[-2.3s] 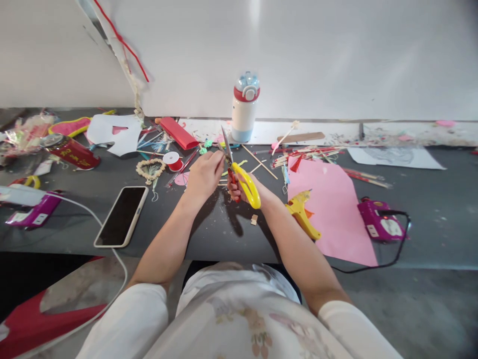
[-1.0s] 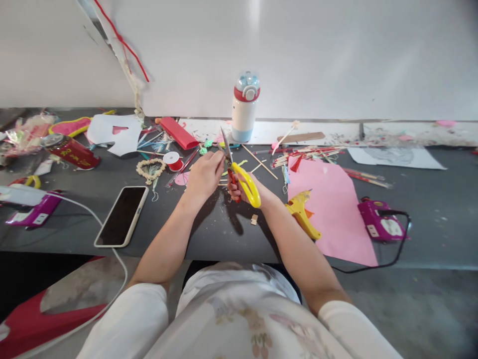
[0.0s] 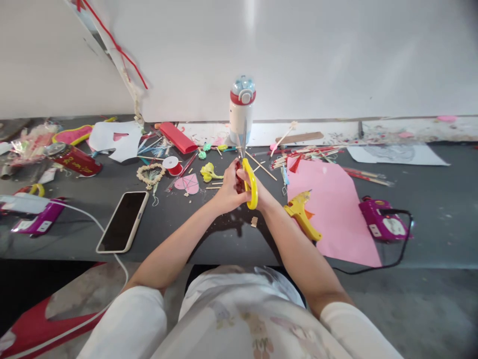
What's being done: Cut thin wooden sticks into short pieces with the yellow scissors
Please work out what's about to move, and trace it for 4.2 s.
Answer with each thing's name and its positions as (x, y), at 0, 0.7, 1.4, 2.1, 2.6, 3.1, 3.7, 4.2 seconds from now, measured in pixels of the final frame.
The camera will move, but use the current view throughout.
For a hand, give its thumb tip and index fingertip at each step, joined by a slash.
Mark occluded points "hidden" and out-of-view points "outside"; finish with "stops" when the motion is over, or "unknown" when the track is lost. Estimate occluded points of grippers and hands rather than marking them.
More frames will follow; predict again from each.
scissors with yellow and red handles: (245, 167) (244, 167) (241, 165) (230, 175) (223, 175) (236, 169) (234, 172) (233, 175)
left hand: (256, 195)/(240, 159) (258, 192)/(245, 159) (256, 189)/(243, 158) (231, 177)/(229, 178) (221, 171)/(222, 173) (217, 167)/(219, 158) (222, 165)/(224, 163) (221, 166)/(224, 164)
right hand: (235, 169)/(233, 172) (235, 173)/(237, 178) (239, 169)/(237, 176) (226, 180)/(234, 184) unknown

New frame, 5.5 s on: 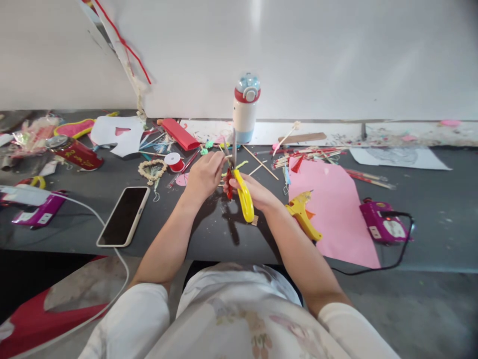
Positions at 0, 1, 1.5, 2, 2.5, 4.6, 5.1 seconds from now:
scissors with yellow and red handles: (236, 174) (237, 172) (237, 172) (236, 172) (236, 173) (242, 168) (237, 164)
left hand: (226, 162)/(225, 164) (226, 164)/(228, 163) (223, 164)/(228, 162) (223, 165)/(228, 161) (222, 165)/(226, 163) (239, 182)/(237, 148) (232, 163)/(231, 156)
right hand: (228, 181)/(225, 182) (230, 177)/(230, 185) (231, 177)/(228, 185) (231, 176)/(228, 185) (230, 177)/(227, 185) (236, 172)/(239, 168) (231, 177)/(247, 164)

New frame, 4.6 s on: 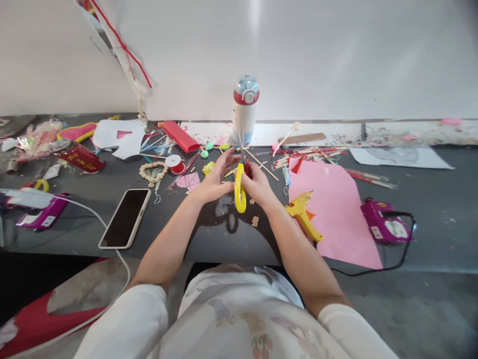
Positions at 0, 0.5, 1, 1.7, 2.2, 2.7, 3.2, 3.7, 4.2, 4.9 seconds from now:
scissors with yellow and red handles: (241, 170) (237, 165) (233, 172) (230, 177) (234, 175) (234, 172) (235, 169) (232, 171) (236, 171) (241, 167)
left hand: (239, 183)/(236, 150) (232, 165)/(230, 157) (223, 156)/(227, 163) (223, 157)/(223, 170) (224, 164)/(225, 168) (225, 163)/(225, 167) (225, 163)/(226, 167) (221, 159)/(223, 165) (227, 163)/(227, 167) (240, 172)/(233, 156)
right hand: (236, 173)/(239, 169) (231, 178)/(247, 165) (229, 181)/(235, 177) (227, 181)/(228, 186) (229, 178)/(231, 185) (232, 184)/(229, 185) (228, 178)/(231, 184) (233, 173)/(227, 181) (234, 175)/(228, 184) (235, 167)/(234, 177)

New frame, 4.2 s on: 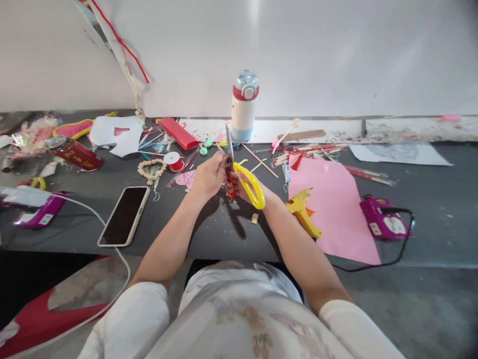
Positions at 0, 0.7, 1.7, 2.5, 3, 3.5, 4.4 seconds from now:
left hand: (226, 160)/(226, 164) (239, 169)/(233, 153) (251, 181)/(246, 163) (220, 156)/(221, 160) (221, 156)/(223, 160) (221, 155)/(223, 159) (223, 160)/(225, 160)
right hand: (233, 172)/(228, 181) (235, 164)/(233, 174) (235, 168)/(231, 174) (227, 182)/(227, 179) (230, 180)/(229, 179) (230, 179)/(227, 176) (231, 170)/(228, 180)

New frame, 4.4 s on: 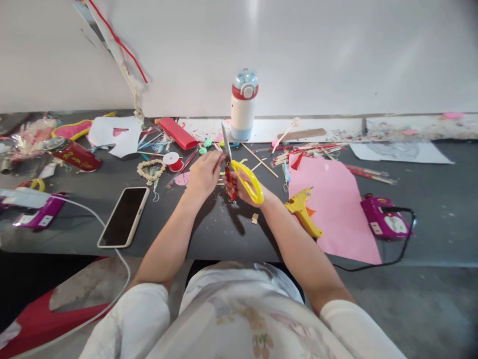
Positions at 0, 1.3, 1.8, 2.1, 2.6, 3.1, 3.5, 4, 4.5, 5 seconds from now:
left hand: (222, 160)/(224, 160) (251, 183)/(240, 157) (254, 188)/(243, 161) (253, 186)/(245, 162) (254, 188)/(242, 161) (233, 180)/(232, 151) (220, 156)/(221, 147) (221, 158)/(221, 162) stops
right hand: (231, 170)/(227, 180) (236, 166)/(233, 175) (234, 170)/(234, 177) (234, 169)/(235, 178) (234, 168)/(233, 176) (234, 175)/(231, 171) (231, 172)/(231, 172) (222, 176)/(230, 180) (227, 172)/(225, 182) (233, 169)/(224, 180)

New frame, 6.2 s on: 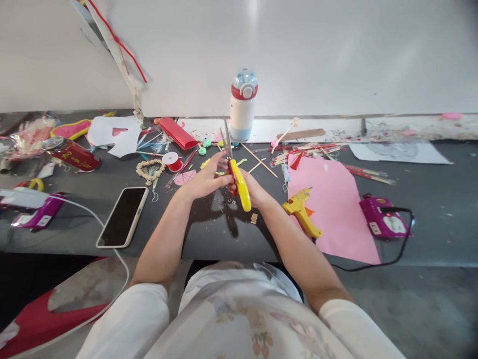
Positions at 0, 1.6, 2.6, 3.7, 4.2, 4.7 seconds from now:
left hand: (233, 177)/(231, 155) (232, 180)/(230, 150) (214, 153)/(215, 164) (218, 159)/(218, 166) (226, 159)/(221, 151) (252, 185)/(240, 155)

